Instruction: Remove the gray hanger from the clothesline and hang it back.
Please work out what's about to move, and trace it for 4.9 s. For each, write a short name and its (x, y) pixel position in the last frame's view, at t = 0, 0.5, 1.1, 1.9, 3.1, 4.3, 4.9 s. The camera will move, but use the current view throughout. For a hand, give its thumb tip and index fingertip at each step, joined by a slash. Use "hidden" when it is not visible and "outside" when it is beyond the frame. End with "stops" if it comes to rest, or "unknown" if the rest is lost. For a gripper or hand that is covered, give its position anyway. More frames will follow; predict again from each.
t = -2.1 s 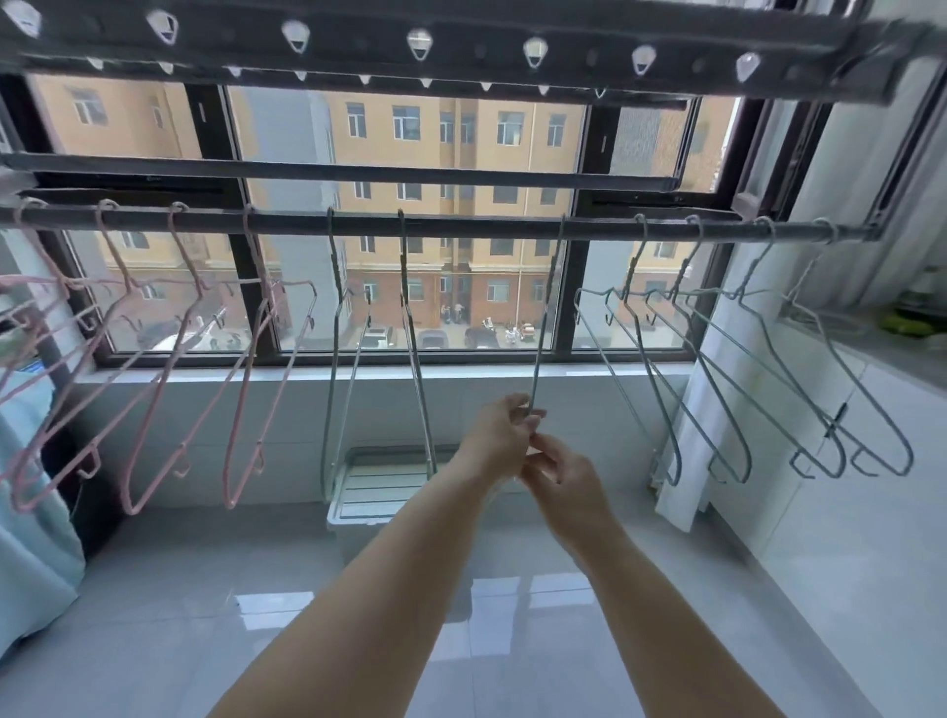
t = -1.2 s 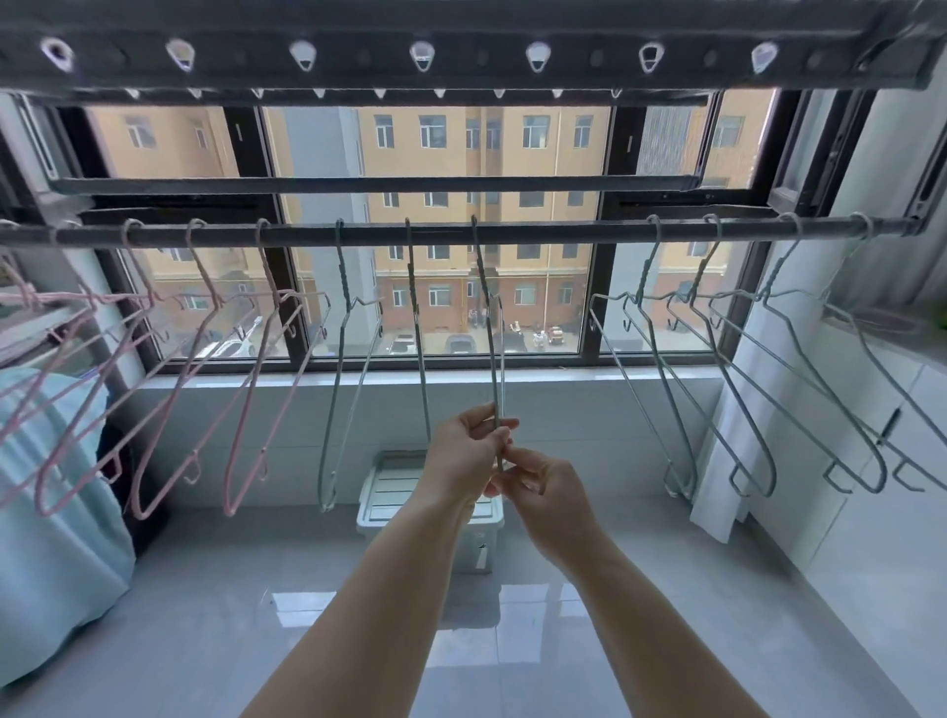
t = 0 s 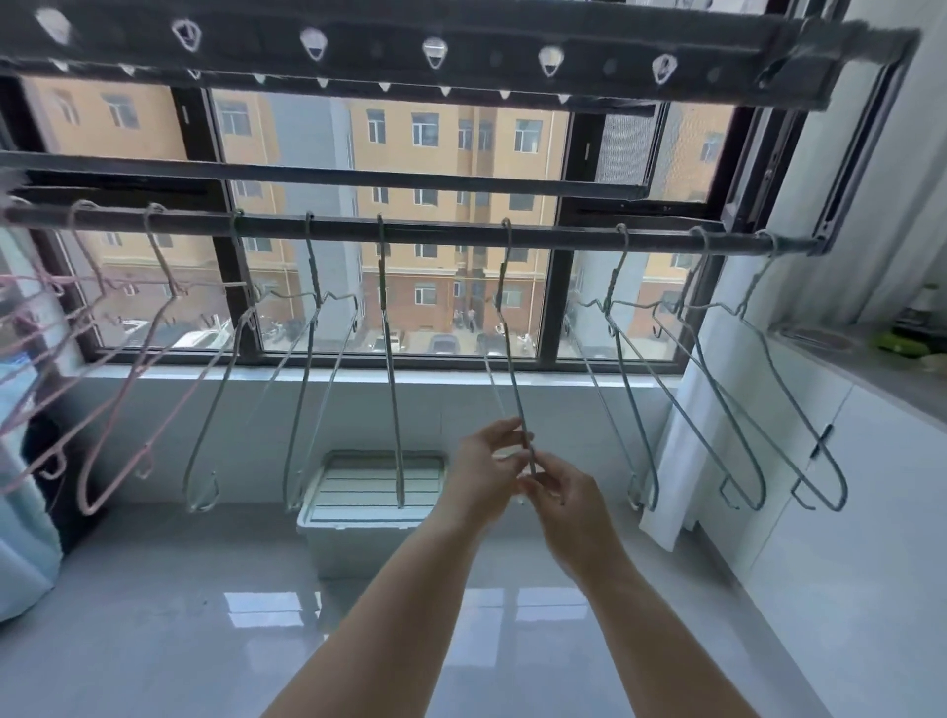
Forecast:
gray wire hanger: (511, 367) (430, 367) (429, 368) (452, 372) stops
gray wire hanger: (616, 370) (616, 370) (616, 370) (616, 370) (527, 359) (534, 372) (534, 372)
gray wire hanger: (692, 373) (692, 373) (692, 373) (692, 373) (692, 373) (668, 361) (650, 370)
left hand: (527, 454)/(525, 421) (455, 451)/(448, 418) (441, 456)/(445, 420) (550, 441)/(538, 383) (541, 421)/(556, 403) (680, 434)/(676, 412) (685, 448)/(674, 414)
right hand: (525, 480)/(504, 456) (440, 478)/(418, 448) (427, 481)/(413, 454) (627, 470)/(652, 422) (516, 474)/(511, 432) (683, 472)/(663, 445) (700, 460)/(699, 428)

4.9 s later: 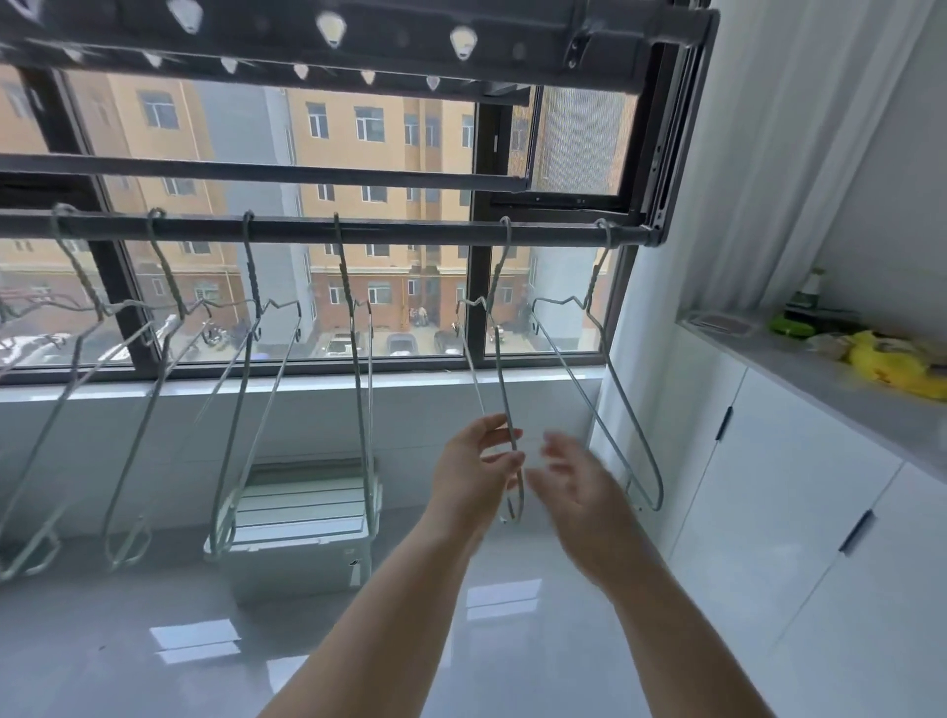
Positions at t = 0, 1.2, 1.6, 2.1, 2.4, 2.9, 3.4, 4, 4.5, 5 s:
gray wire hanger: (252, 388) (252, 388) (252, 388) (252, 388) (252, 388) (252, 388) (252, 388) (252, 388) (252, 388) (290, 366)
gray wire hanger: (363, 385) (363, 385) (363, 385) (363, 385) (351, 368) (399, 362) (450, 359) (440, 363) (457, 373) (457, 373)
gray wire hanger: (496, 370) (525, 365) (542, 372) stops
left hand: (520, 453)/(514, 416) (563, 457)/(546, 418) (577, 454)/(556, 415) (445, 381)/(425, 326) (349, 419)/(344, 406) (412, 424)/(414, 403) (464, 423)/(456, 395) (455, 436)/(443, 401) (262, 385)/(245, 340) (307, 433)/(308, 405)
right hand: (527, 466)/(533, 431) (546, 476)/(539, 450) (571, 474)/(550, 448) (532, 468)/(529, 425) (335, 508)/(343, 461) (378, 501)/(377, 458) (438, 499)/(429, 450) (437, 503)/(432, 452) (323, 508)/(338, 454) (280, 500)/(272, 465)

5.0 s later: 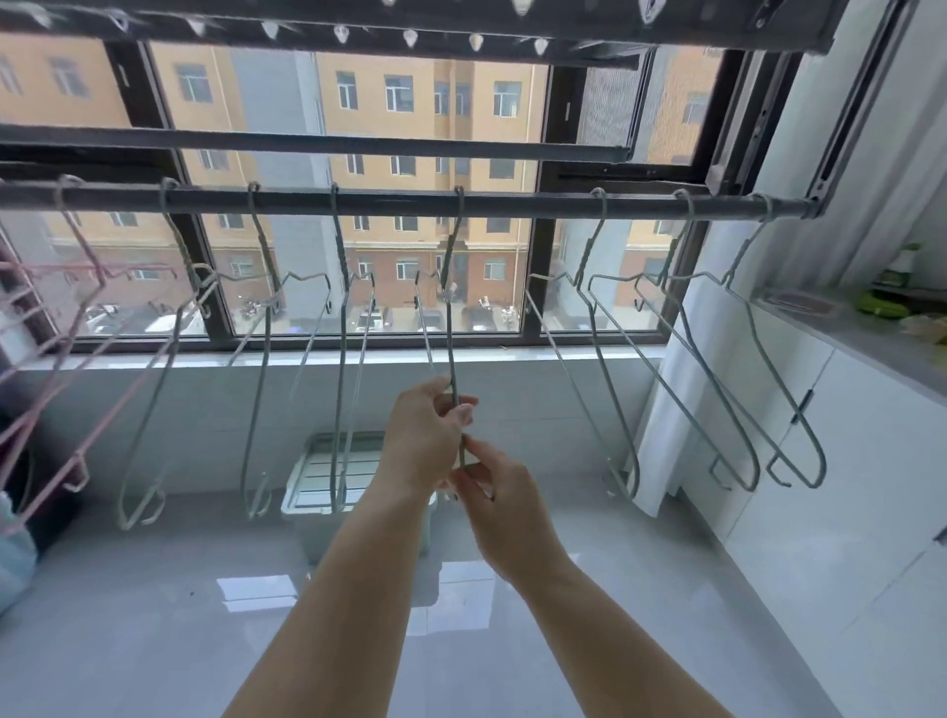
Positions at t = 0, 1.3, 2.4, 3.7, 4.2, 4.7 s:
gray wire hanger: (349, 355) (349, 355) (388, 351) stops
gray wire hanger: (447, 340) (490, 344) (489, 355) stops
gray wire hanger: (274, 355) (274, 355) (274, 355) (254, 344) (268, 338) (291, 348)
left hand: (464, 405)/(456, 379) (510, 403)/(487, 377) (387, 420)/(392, 391) (239, 426)/(240, 393) (246, 430)/(260, 394) (259, 435)/(271, 395)
right hand: (455, 469)/(440, 435) (487, 474)/(508, 429) (364, 496)/(337, 465) (216, 478)/(246, 434) (221, 490)/(200, 453) (233, 497)/(221, 458)

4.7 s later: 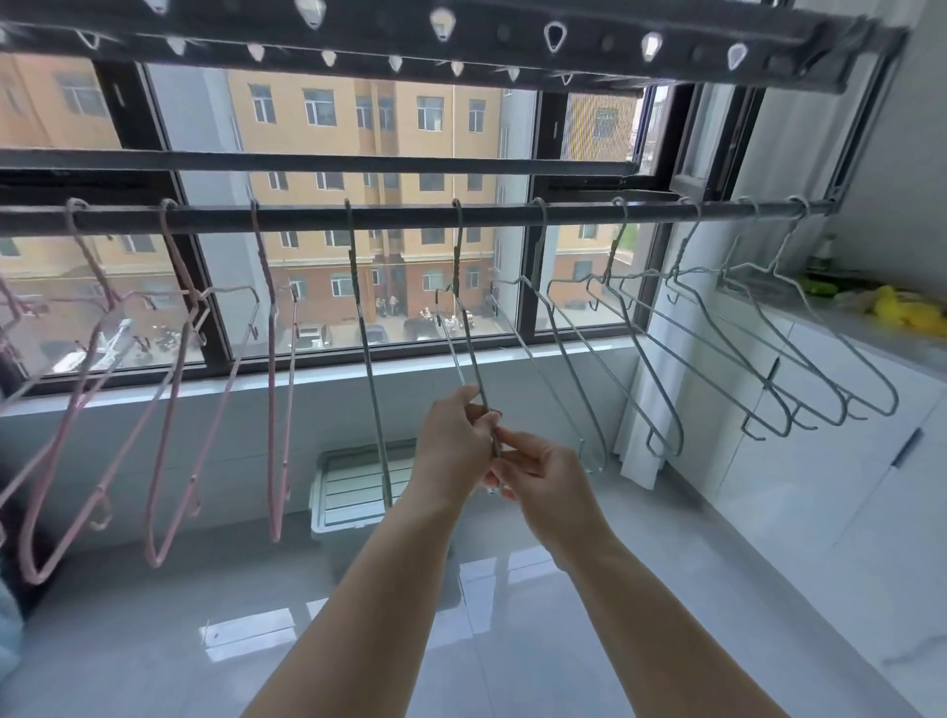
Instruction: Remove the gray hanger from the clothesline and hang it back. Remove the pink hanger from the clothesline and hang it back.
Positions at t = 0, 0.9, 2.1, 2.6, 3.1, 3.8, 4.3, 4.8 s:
pink wire hanger: (278, 378) (278, 378) (273, 355) (296, 349) (297, 365) (277, 373) stops
pink wire hanger: (189, 385) (189, 385) (189, 385) (189, 385) (189, 385) (193, 363) (176, 383) (176, 383)
pink wire hanger: (89, 392) (89, 392) (89, 392) (89, 392) (89, 392) (89, 392) (89, 392) (81, 371)
left hand: (489, 413)/(477, 382) (378, 423)/(387, 424) (275, 448)/(285, 426) (292, 446)/(302, 407) (304, 451)/(299, 412) (180, 446)/(202, 424) (73, 427)/(54, 373) (51, 475)/(78, 449)
right hand: (491, 465)/(478, 432) (379, 475)/(368, 454) (270, 494)/(256, 464) (288, 491)/(250, 461) (308, 492)/(295, 457) (165, 501)/(145, 461) (106, 516)/(154, 431) (51, 527)/(53, 469)

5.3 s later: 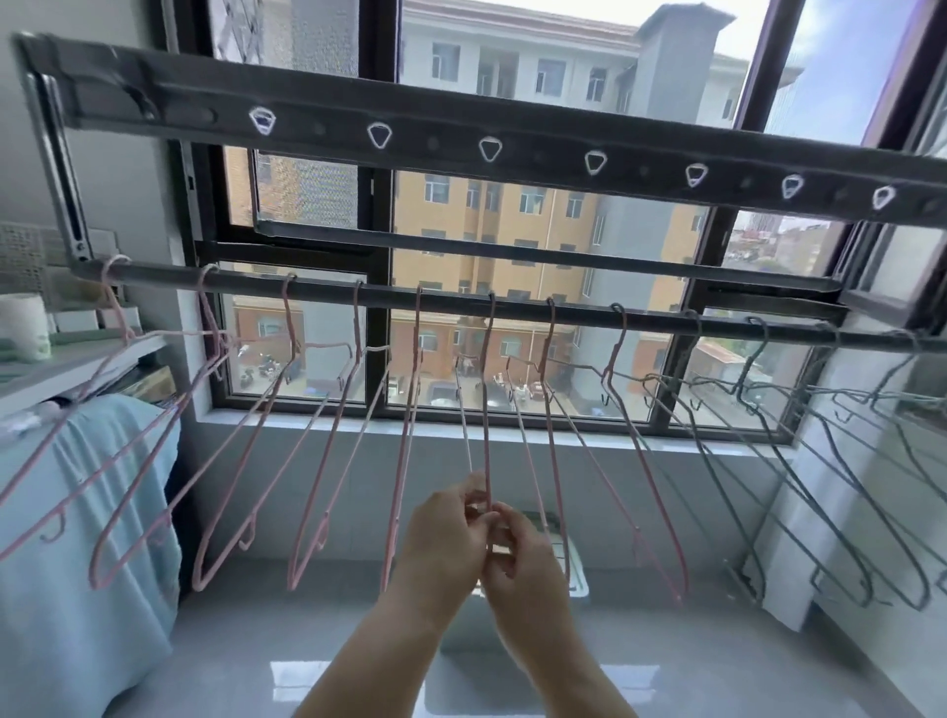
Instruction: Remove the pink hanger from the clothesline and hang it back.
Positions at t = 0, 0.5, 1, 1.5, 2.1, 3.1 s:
pink wire hanger: (481, 422) (472, 444) stops
left hand: (491, 508)/(492, 472) (396, 515)/(406, 490) (398, 513)/(409, 482) (298, 511)/(288, 472) (320, 526)/(321, 485) (319, 581)/(324, 519)
right hand: (474, 553)/(472, 505) (381, 565)/(381, 511) (395, 562)/(383, 516) (282, 580)/(320, 509) (308, 569)/(308, 513) (296, 638)/(297, 571)

